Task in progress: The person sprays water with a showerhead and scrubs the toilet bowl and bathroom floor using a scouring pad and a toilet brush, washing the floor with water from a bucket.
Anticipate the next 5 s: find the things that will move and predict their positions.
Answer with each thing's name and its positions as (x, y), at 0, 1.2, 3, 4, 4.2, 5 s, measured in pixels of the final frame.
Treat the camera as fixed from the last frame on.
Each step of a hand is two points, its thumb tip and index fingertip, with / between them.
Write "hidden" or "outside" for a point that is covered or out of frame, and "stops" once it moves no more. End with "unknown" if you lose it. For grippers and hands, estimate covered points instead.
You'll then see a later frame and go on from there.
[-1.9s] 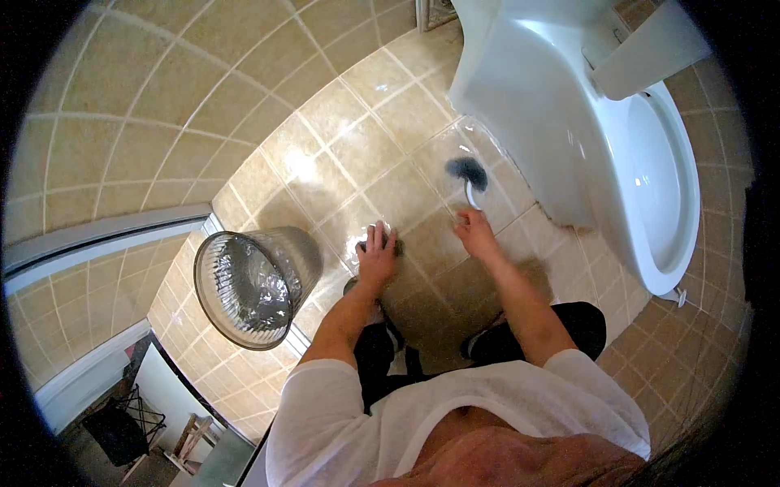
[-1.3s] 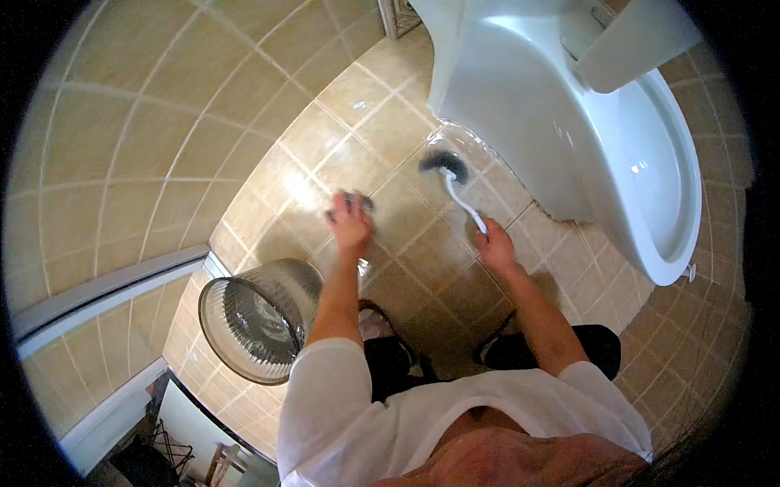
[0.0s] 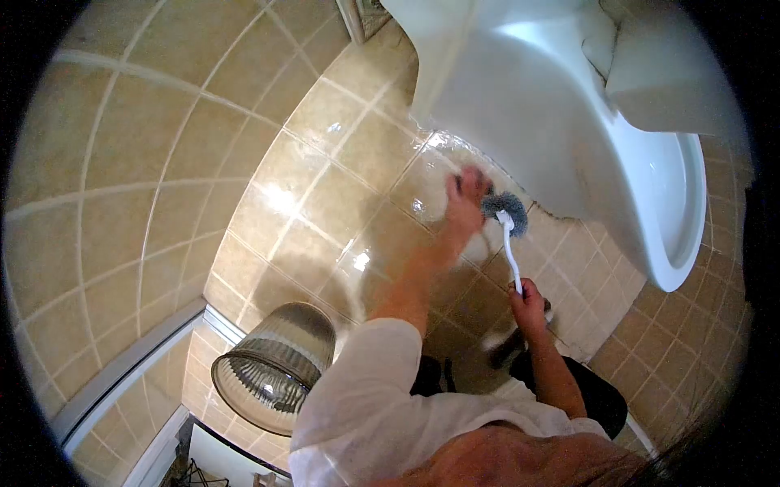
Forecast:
toilet brush with white handle and grey bristles: (512, 258) (484, 264) (459, 243) (376, 265) (383, 243) (405, 203)
dark steel scouring pad: (470, 183) (420, 233) (395, 235) stops
left hand: (479, 187)/(469, 163) (421, 244)/(420, 223) (267, 352)/(277, 355) (219, 335)/(232, 298) (229, 371)/(234, 359) (239, 339)/(248, 312)
right hand: (511, 291)/(513, 289) (499, 292)/(499, 281) (491, 262)/(488, 257) (390, 271)/(388, 275) (399, 256)/(393, 260) (417, 215)/(423, 206)

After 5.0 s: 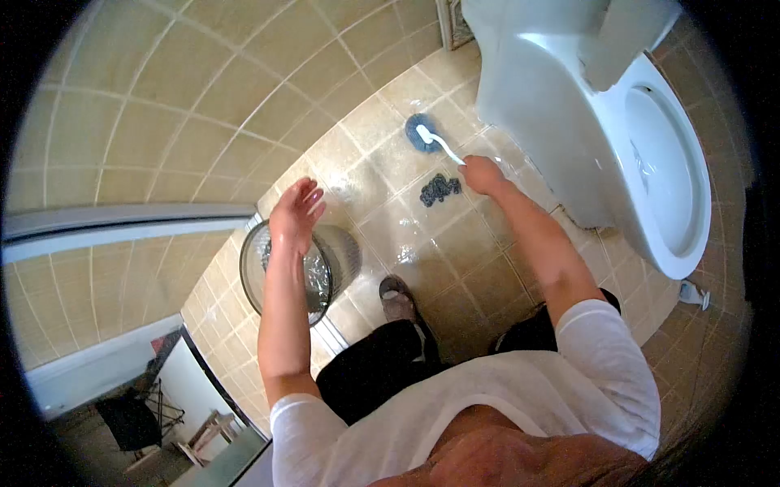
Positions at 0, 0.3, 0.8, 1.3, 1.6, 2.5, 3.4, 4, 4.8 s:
toilet brush with white handle and grey bristles: (451, 153) (468, 145) (489, 162) (473, 170) (485, 169) (596, 434) (592, 423) stops
left hand: (296, 184)/(309, 178) (276, 211)/(285, 204) (277, 242)/(284, 240) (312, 174)/(323, 166) (342, 166)/(352, 162) (447, 202)/(445, 192) (526, 174)/(529, 160) (641, 146)/(648, 135) (635, 144)/(642, 136)
right hand: (457, 165)/(464, 163) (478, 162)/(483, 163) (496, 171)/(483, 186) (475, 195)/(481, 193) (506, 196)/(506, 190) (566, 435)/(568, 433) (578, 413)/(584, 410) (635, 182)/(635, 157) (642, 192)/(638, 157)

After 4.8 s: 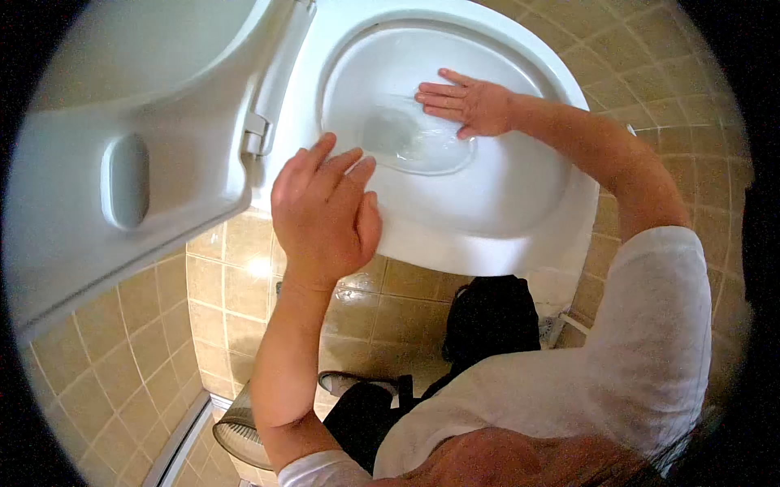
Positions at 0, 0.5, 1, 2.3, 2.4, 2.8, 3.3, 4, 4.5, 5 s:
dark steel scouring pad: (293, 297) (293, 297) (293, 297) (293, 297) (293, 297) (293, 297) (293, 297) (293, 297) (293, 297) (275, 291)
translucent grey ribbed bucket: (243, 429) (243, 429) (243, 429) (243, 429) (243, 429) (243, 429) (243, 429) (243, 429) (274, 423) (259, 418)
right hand: (462, 143)/(428, 111) (454, 138)/(418, 111) (490, 217)/(466, 185) (465, 183)/(435, 165) (480, 183)/(450, 170) (507, 144)/(482, 132) (473, 160)/(453, 139) (398, 314)/(349, 313) (327, 327)/(297, 320) (295, 309)/(271, 302)

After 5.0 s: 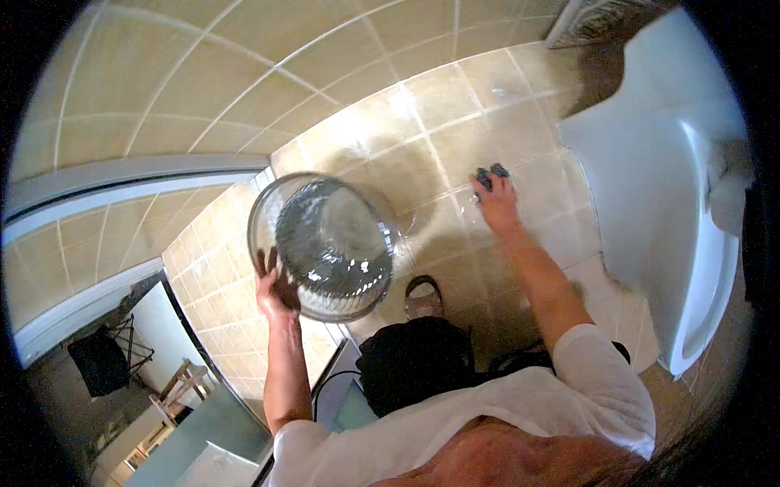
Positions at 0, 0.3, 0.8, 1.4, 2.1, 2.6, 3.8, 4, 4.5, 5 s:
dark steel scouring pad: (491, 178) (500, 165) (539, 185) (522, 174) (484, 100) (520, 66) (572, 232) (507, 159) (585, 285) (584, 302)
translucent grey ribbed bucket: (323, 245) (361, 174) (413, 111) (407, 120) stops
left hand: (273, 271)/(261, 250) (291, 183)/(287, 161) (336, 87)/(334, 73) (464, 67)/(479, 81) (383, 84)/(384, 47) (389, 87)/(386, 46) (365, 94)/(384, 71) (371, 96)/(384, 75) (368, 93)/(377, 73) (384, 89)/(390, 71)
right hand: (478, 208)/(475, 180) (491, 197)/(487, 169) (549, 184)/(547, 170) (538, 165)/(524, 157) (479, 109)/(489, 86) (510, 67)/(525, 57) (559, 223)/(582, 227) (488, 176)/(507, 153) (576, 272)/(593, 282) (572, 289)/(591, 299)

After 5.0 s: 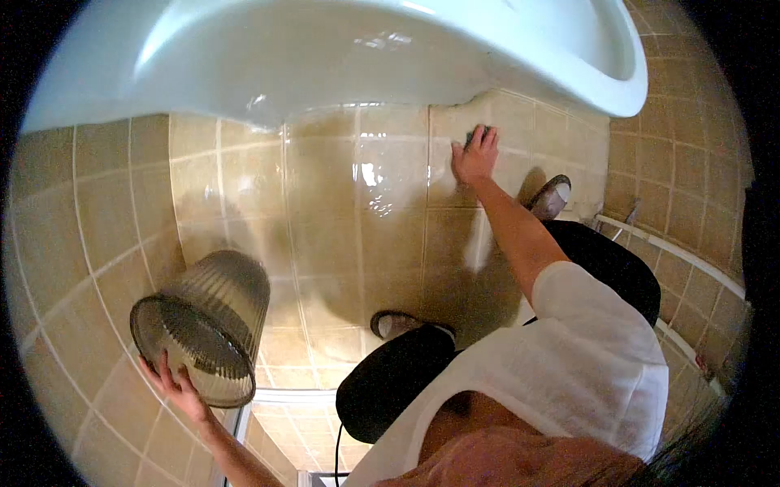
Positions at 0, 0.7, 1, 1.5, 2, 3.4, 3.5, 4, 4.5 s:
dark steel scouring pad: (478, 138) (457, 155) (325, 227) (305, 220) (317, 335) (259, 358) (289, 359) (297, 237) (376, 241)
translucent grey ribbed bucket: (205, 331) (205, 331) (205, 331) (205, 331) (205, 331) (205, 331) (205, 331) (205, 331) (224, 330)
left hand: (174, 368)/(162, 349) (177, 367)/(162, 351) (185, 358)/(169, 342) (286, 412)/(271, 411) (394, 427)/(382, 429) (405, 421)/(398, 420) (402, 421)/(395, 419) (366, 422)/(356, 418) (229, 387)/(210, 380)
right hand: (455, 150)/(477, 129) (436, 167)/(457, 142) (337, 256)/(317, 231) (318, 235)/(296, 220) (325, 334)/(310, 340) (271, 360)/(255, 362) (301, 357)/(287, 362) (309, 245)/(282, 239) (396, 252)/(372, 252)

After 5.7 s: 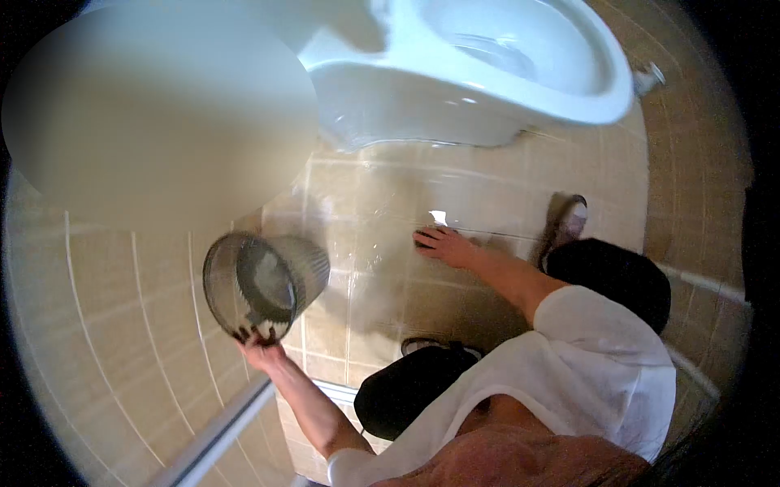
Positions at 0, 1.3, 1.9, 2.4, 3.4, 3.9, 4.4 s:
dark steel scouring pad: (425, 239) (549, 147) (607, 75) (551, 77) (578, 52) (593, 38) (506, 7)
left hand: (257, 335)/(233, 324) (531, 46)/(532, 13) (528, 58)/(504, 63) (522, 59)/(500, 64) (512, 68)/(504, 56) (516, 72)/(508, 79) (511, 69)/(509, 74)
right hand: (439, 255)/(419, 248) (548, 164)/(543, 148) (593, 76)/(604, 70) (554, 90)/(549, 77) (565, 96)/(558, 91) (604, 44)/(591, 33) (521, 13)/(506, 8)

